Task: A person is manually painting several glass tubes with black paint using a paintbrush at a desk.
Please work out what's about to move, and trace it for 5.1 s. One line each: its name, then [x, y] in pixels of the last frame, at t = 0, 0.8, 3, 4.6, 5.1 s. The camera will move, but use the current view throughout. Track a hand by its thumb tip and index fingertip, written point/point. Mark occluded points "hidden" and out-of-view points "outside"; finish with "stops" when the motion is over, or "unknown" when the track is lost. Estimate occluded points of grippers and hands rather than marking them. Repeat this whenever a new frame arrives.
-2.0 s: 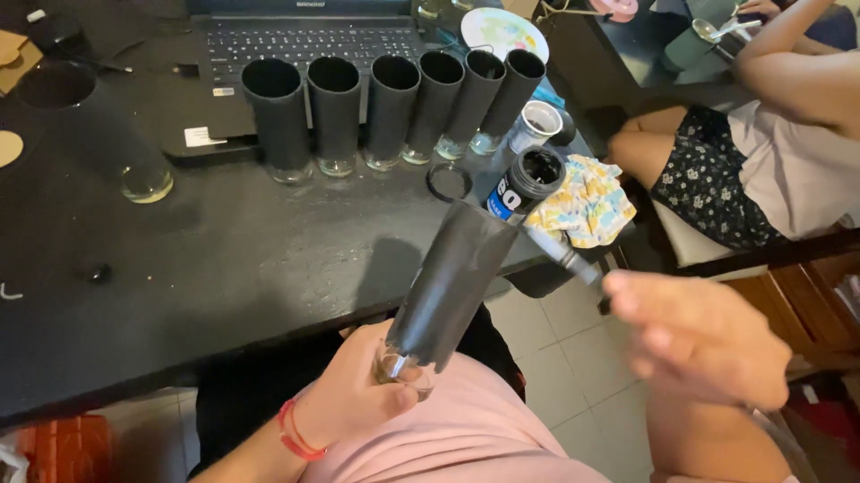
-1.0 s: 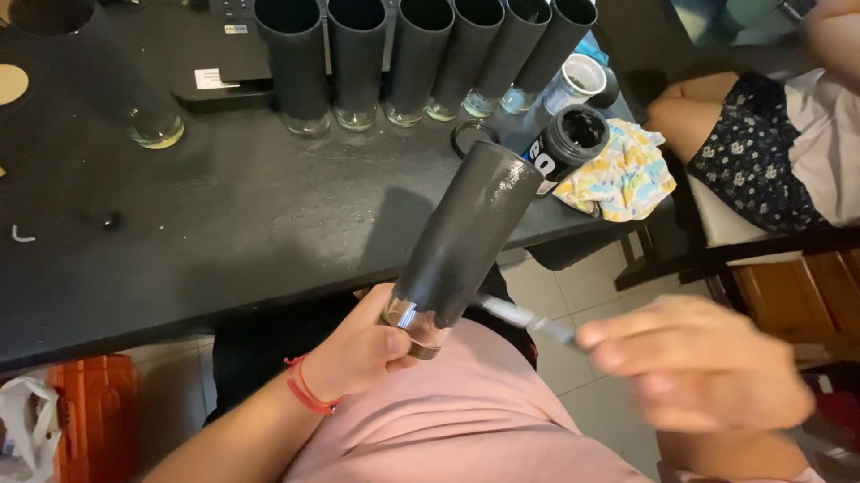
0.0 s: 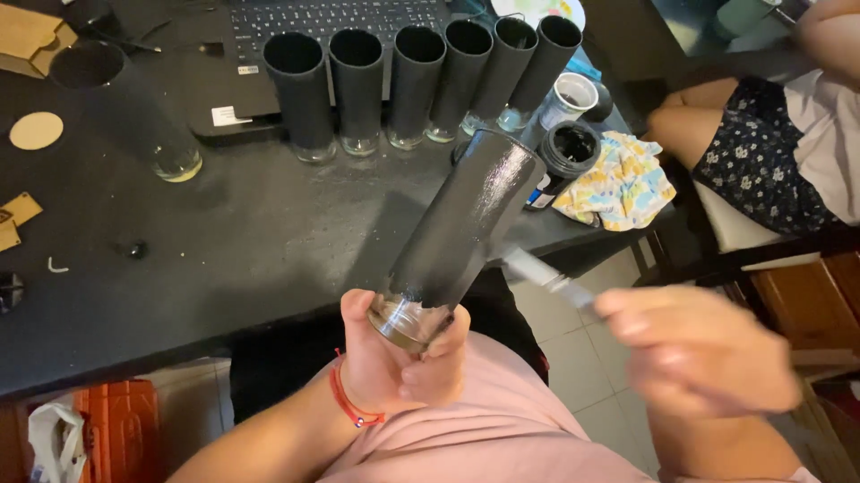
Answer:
tall glass tube painted black: [457, 239] [470, 234] [337, 230] [426, 224] [425, 209]
black-handled paintbrush: [632, 333] [602, 371] [671, 281] [642, 297] [645, 308]
left hand: [367, 298]/[432, 350] [376, 297]/[447, 352] [337, 295]/[318, 256] [393, 282]/[366, 265] [412, 283]/[376, 250]
right hand: [636, 352]/[665, 352] [640, 410]/[590, 375] [710, 305]/[679, 280] [703, 334]/[679, 310] unknown

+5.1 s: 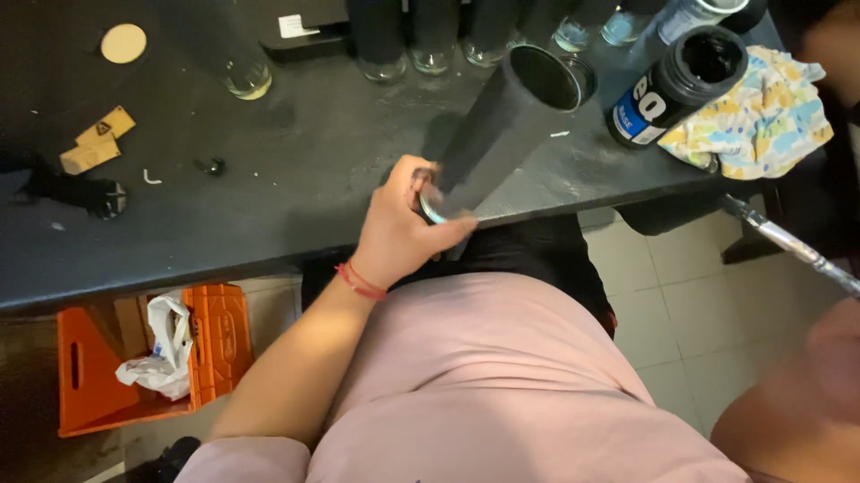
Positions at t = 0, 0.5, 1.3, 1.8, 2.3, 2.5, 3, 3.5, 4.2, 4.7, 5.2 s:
tall glass tube painted black: [494, 137] [493, 111] [488, 94] [495, 99] [501, 109] [499, 115] [502, 113] [506, 118] [494, 117] [515, 136] [517, 146]
black-handled paintbrush: [759, 275] [763, 293] [571, 243] [613, 205] [608, 206] [593, 236] [682, 208] [685, 210] [727, 172] [778, 178] [766, 221]
left hand: [472, 220]/[436, 181] [468, 233]/[460, 196] [488, 202]/[450, 203] [485, 205]/[456, 199] [480, 209]/[452, 191] [480, 212]/[452, 197] [470, 207]/[443, 180] [427, 176]/[414, 165] [443, 189]/[416, 156] [479, 227]/[453, 186] [482, 238]/[463, 224]

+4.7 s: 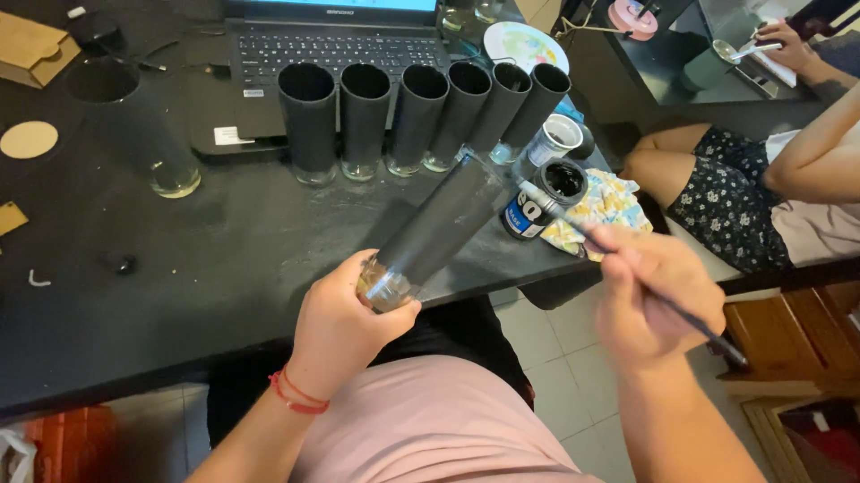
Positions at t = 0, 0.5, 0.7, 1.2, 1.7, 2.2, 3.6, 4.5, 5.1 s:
tall glass tube painted black: [437, 231] [439, 239] [444, 245] [447, 247] [450, 250] [444, 247] [447, 235] [434, 250] [432, 253]
black-handled paintbrush: [615, 260] [615, 290] [600, 303] [624, 304] [613, 306] [575, 342] [527, 364] [634, 291] [653, 285]
left hand: [412, 308]/[386, 273] [415, 318]/[398, 306] [418, 324]/[391, 318] [424, 329]/[393, 323] [425, 330]/[397, 323] [421, 321]/[393, 302] [424, 319]/[393, 318] [414, 320]/[386, 288] [388, 304]/[365, 285]
right hand: [604, 266]/[610, 267] [618, 302]/[628, 290] [620, 303]/[628, 318] [643, 295]/[655, 340] [627, 317]/[650, 356] [603, 334]/[615, 365] [557, 352]/[590, 389] [652, 294]/[673, 329] [667, 276]/[654, 324]

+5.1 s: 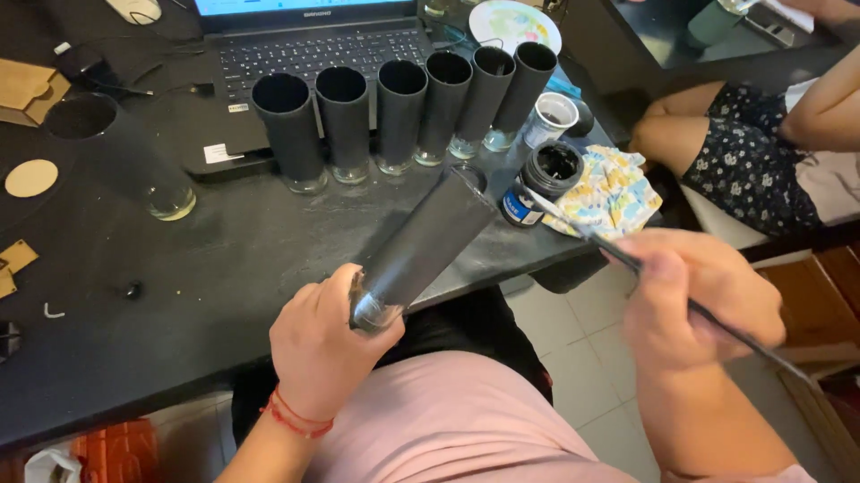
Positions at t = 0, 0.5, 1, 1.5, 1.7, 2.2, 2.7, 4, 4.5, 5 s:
tall glass tube painted black: [422, 251] [423, 254] [429, 262] [433, 268] [433, 266] [432, 272] [431, 270] [431, 262] [371, 249] [370, 248]
black-handled paintbrush: [642, 268] [622, 297] [653, 215] [680, 190] [662, 233] [658, 255] [671, 240] [536, 364] [736, 198] [659, 144]
left hand: [382, 306]/[356, 290] [381, 307]/[356, 295] [384, 309]/[361, 292] [387, 313]/[364, 290] [392, 317]/[368, 290] [396, 323]/[368, 291] [393, 324]/[366, 292] [390, 315]/[363, 295] [381, 330]/[369, 306] [370, 336]/[363, 345]
right hand: [654, 258]/[648, 308] [637, 278]/[652, 329] [675, 187]/[675, 226] [703, 151]/[722, 191] [681, 190]/[689, 225] [675, 229]/[700, 262] [683, 202]/[723, 240] [550, 350]/[539, 343] [781, 176]/[749, 187] [639, 132]/[651, 148]

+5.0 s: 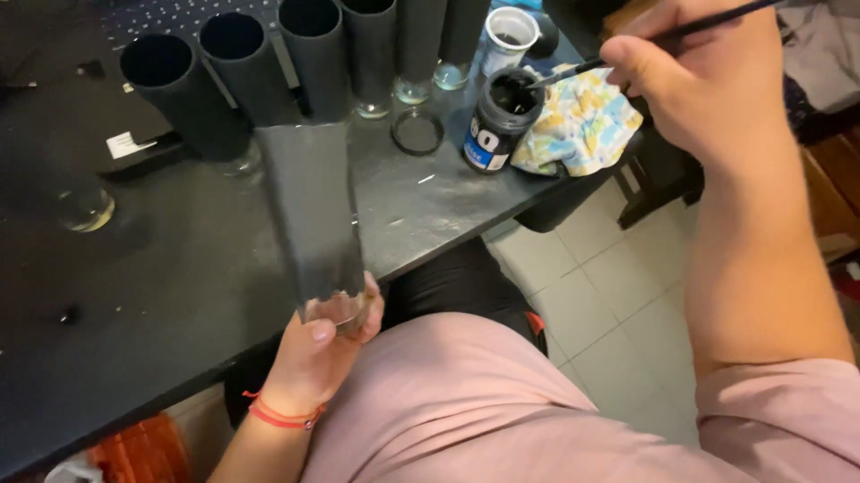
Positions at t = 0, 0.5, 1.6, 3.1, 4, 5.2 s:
tall glass tube painted black: [320, 225] [327, 232] [317, 218] [329, 259] [327, 231] [341, 228]
black-handled paintbrush: [638, 47] hidden [492, 274] [494, 298] [514, 358] [511, 330]
left hand: [335, 323]/[333, 331] [280, 347]/[359, 350] [285, 330]/[364, 346] [277, 378]/[359, 381] [294, 348]/[368, 357] [348, 350]/[341, 351]

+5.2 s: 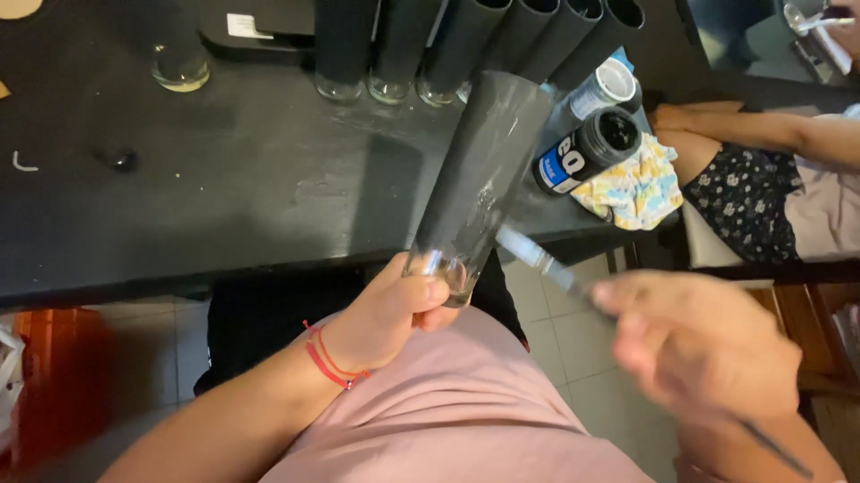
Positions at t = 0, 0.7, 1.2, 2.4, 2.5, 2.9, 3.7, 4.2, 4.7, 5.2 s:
tall glass tube painted black: [477, 188] [478, 188] [485, 184] [501, 205] [500, 205] [449, 206] [451, 222] [447, 216] [490, 216] [490, 213]
black-handled paintbrush: [625, 326] [640, 330] [649, 291] [649, 332] [678, 300] [834, 160] [658, 124] [789, 120] [758, 197] [633, 214]
left hand: [440, 299]/[425, 298] [437, 299]/[442, 304] [465, 297]/[414, 296] [448, 306]/[416, 310] [449, 304]/[434, 307] [408, 303]/[434, 273] [427, 307]/[428, 301] [421, 299]/[415, 304] [443, 294]/[450, 307] [440, 300]/[462, 309]
right hand: [613, 348]/[626, 341] [639, 356]/[628, 335] [655, 324]/[632, 305] [663, 344]/[649, 311] [680, 331]/[669, 316] [845, 141]/[821, 147] [616, 131]/[648, 160] [823, 90]/[809, 131] [830, 194]/[801, 200] [665, 235]/[666, 222]

